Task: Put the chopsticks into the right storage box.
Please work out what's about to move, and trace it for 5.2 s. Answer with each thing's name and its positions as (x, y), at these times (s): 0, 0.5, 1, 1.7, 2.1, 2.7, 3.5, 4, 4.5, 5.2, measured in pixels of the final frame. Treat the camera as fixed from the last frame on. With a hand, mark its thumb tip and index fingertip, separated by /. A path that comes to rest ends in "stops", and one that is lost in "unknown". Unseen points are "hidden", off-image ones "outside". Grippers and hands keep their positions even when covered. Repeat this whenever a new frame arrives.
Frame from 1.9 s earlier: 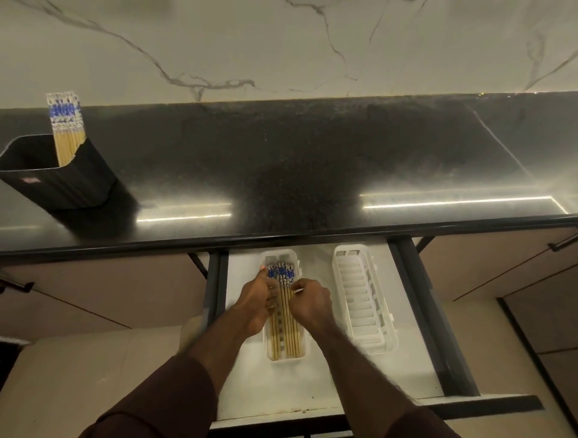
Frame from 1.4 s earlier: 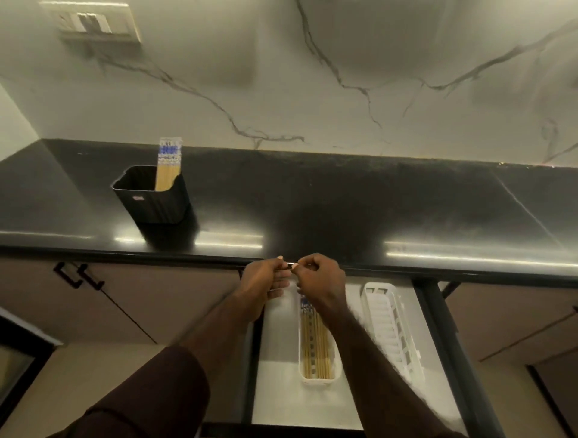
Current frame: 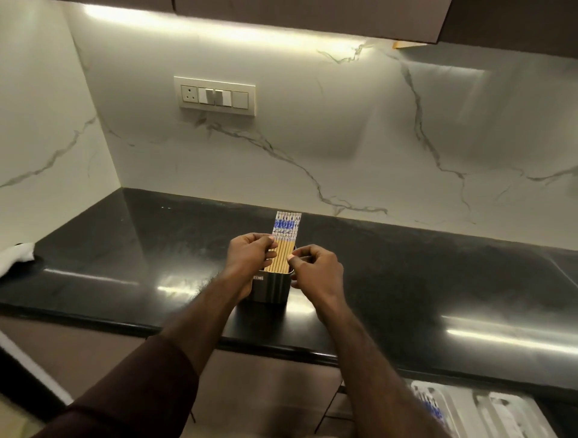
bunch of wooden chopsticks with blue-patterned tops: (275, 249) (275, 249) (274, 248) (276, 219) (314, 227) (487, 358) outside outside outside outside
left hand: (269, 238)/(275, 241) (275, 217)/(272, 208) (284, 223)/(275, 206) (280, 178)/(279, 166) (320, 192)/(325, 195) (503, 310)/(501, 312) outside outside outside outside
right hand: (292, 256)/(292, 254) (280, 229)/(282, 226) (283, 233)/(284, 228) (271, 231)/(268, 229) (304, 239)/(299, 238) (499, 431)/(477, 413) outside outside outside outside

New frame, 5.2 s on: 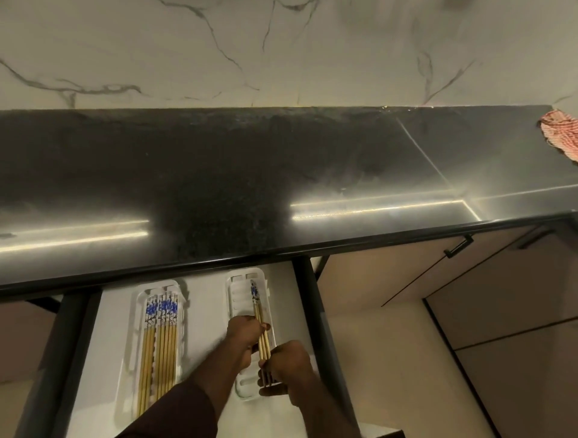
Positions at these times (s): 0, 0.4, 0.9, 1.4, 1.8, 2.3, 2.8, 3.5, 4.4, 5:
bunch of wooden chopsticks with blue-patterned tops: (261, 331) (262, 329) (264, 327) (263, 326) (263, 330) (259, 317) stops
left hand: (267, 329)/(268, 326) (265, 330)/(268, 327) (266, 333)/(271, 329) (263, 327)/(266, 329) (261, 336)/(268, 335) (259, 317)/(268, 319) (205, 302)/(217, 310) outside outside outside
right hand: (263, 362)/(265, 363) (260, 364)/(264, 359) (274, 357)/(276, 349) (274, 359)/(275, 348) (273, 361)/(273, 350) (278, 338)/(275, 328) (241, 326)/(244, 320) outside outside outside

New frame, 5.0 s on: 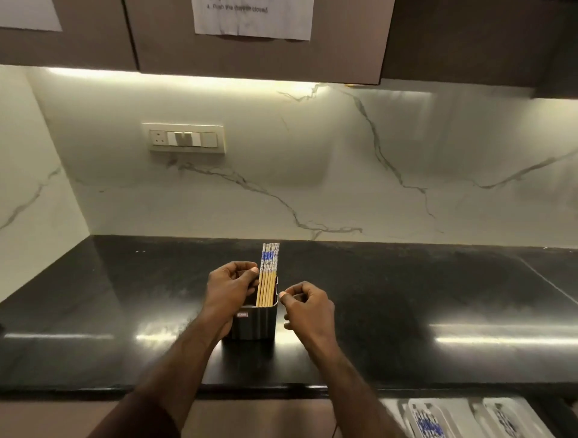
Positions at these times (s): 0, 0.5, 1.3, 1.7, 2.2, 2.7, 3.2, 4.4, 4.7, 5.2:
bunch of wooden chopsticks with blue-patterned tops: (265, 276) (265, 276) (260, 276) (250, 262) (257, 252) (287, 267) (410, 352) outside outside outside
left hand: (253, 271)/(257, 268) (260, 248)/(260, 240) (267, 253)/(265, 239) (259, 235)/(259, 219) (251, 213)/(250, 200) (277, 226)/(277, 218) (402, 315)/(408, 315) outside outside outside
right hand: (284, 293)/(283, 295) (263, 268)/(263, 269) (270, 268)/(270, 268) (260, 269)/(268, 256) (251, 261)/(246, 266) (291, 288)/(284, 286) (423, 390)/(413, 386) outside outside outside

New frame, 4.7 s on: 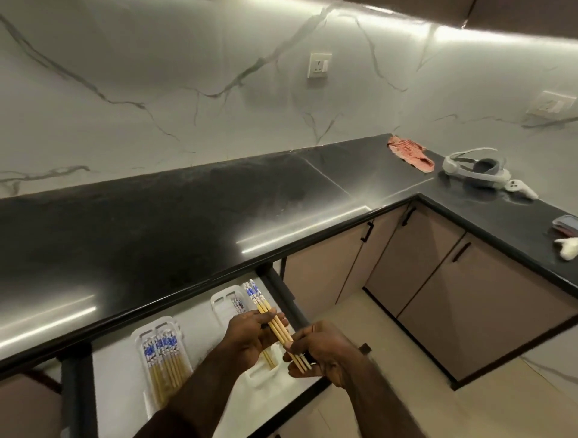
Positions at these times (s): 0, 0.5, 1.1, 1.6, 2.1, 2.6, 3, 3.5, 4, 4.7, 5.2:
bunch of wooden chopsticks with blue-patterned tops: (276, 326) (256, 335) (248, 341) (246, 335) (243, 333) (244, 334) (245, 333) (245, 328) stops
left hand: (273, 314)/(277, 317) (255, 329)/(258, 327) (238, 308)/(256, 316) (232, 308)/(253, 314) (226, 309)/(252, 316) (228, 312)/(253, 316) (227, 312)/(252, 316) (227, 302)/(243, 313) (191, 315)/(219, 324) outside unknown
right hand: (289, 345)/(286, 347) (270, 341)/(270, 347) (261, 343)/(261, 347) (253, 343)/(257, 345) (252, 340)/(256, 339) (251, 343)/(254, 338) (251, 346)/(255, 339) (263, 325)/(261, 317) (250, 329)/(245, 318) outside unknown

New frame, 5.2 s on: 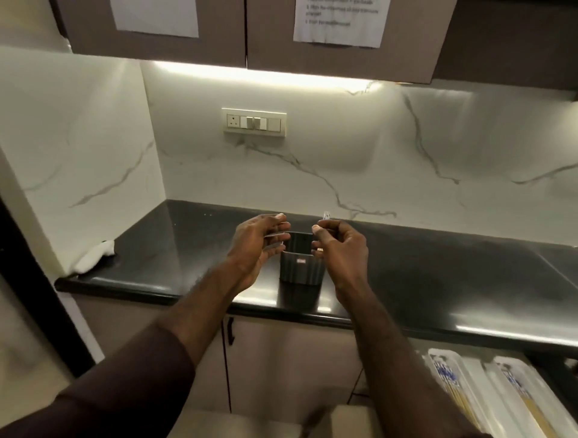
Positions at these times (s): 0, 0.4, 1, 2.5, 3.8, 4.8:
bunch of wooden chopsticks with blue-patterned tops: (323, 231) (323, 231) (322, 241) (319, 180) (419, 248) outside
left hand: (280, 219)/(287, 221) (297, 212)/(301, 212) (331, 223)/(325, 217) (322, 151)/(325, 153) (433, 211)/(438, 215) outside
right hand: (317, 227)/(317, 224) (323, 217)/(323, 214) (339, 221)/(339, 216) (318, 187)/(310, 192) (407, 284)/(385, 279) outside

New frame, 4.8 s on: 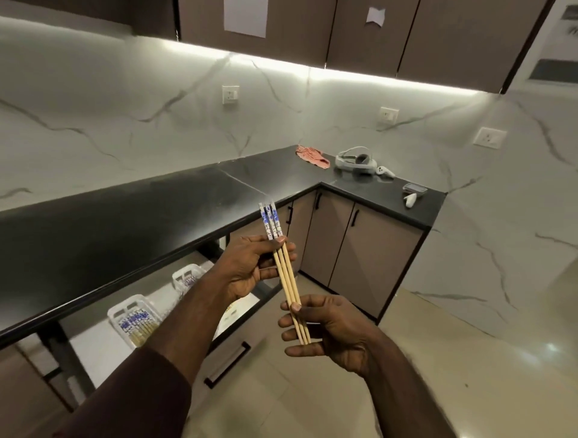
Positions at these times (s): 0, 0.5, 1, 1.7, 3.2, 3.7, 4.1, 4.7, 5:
bunch of wooden chopsticks with blue-patterned tops: (284, 273) (255, 235) (227, 258) (219, 282) (202, 294) (202, 293) (205, 287) (211, 286) (211, 286)
left hand: (281, 242)/(287, 241) (248, 218)/(251, 220) (220, 254)/(222, 256) (215, 280)/(216, 282) (198, 282)/(213, 283) (198, 281)/(214, 282) (203, 278)/(210, 281) (192, 267)/(195, 266) (183, 268)/(186, 268)
right hand: (291, 311)/(279, 312) (265, 259)/(258, 262) (242, 269)/(237, 275) (230, 288)/(228, 292) (209, 308)/(213, 308) (215, 306)/(217, 304) (211, 297)/(215, 295) (215, 267)/(212, 263) (215, 260)/(212, 256)

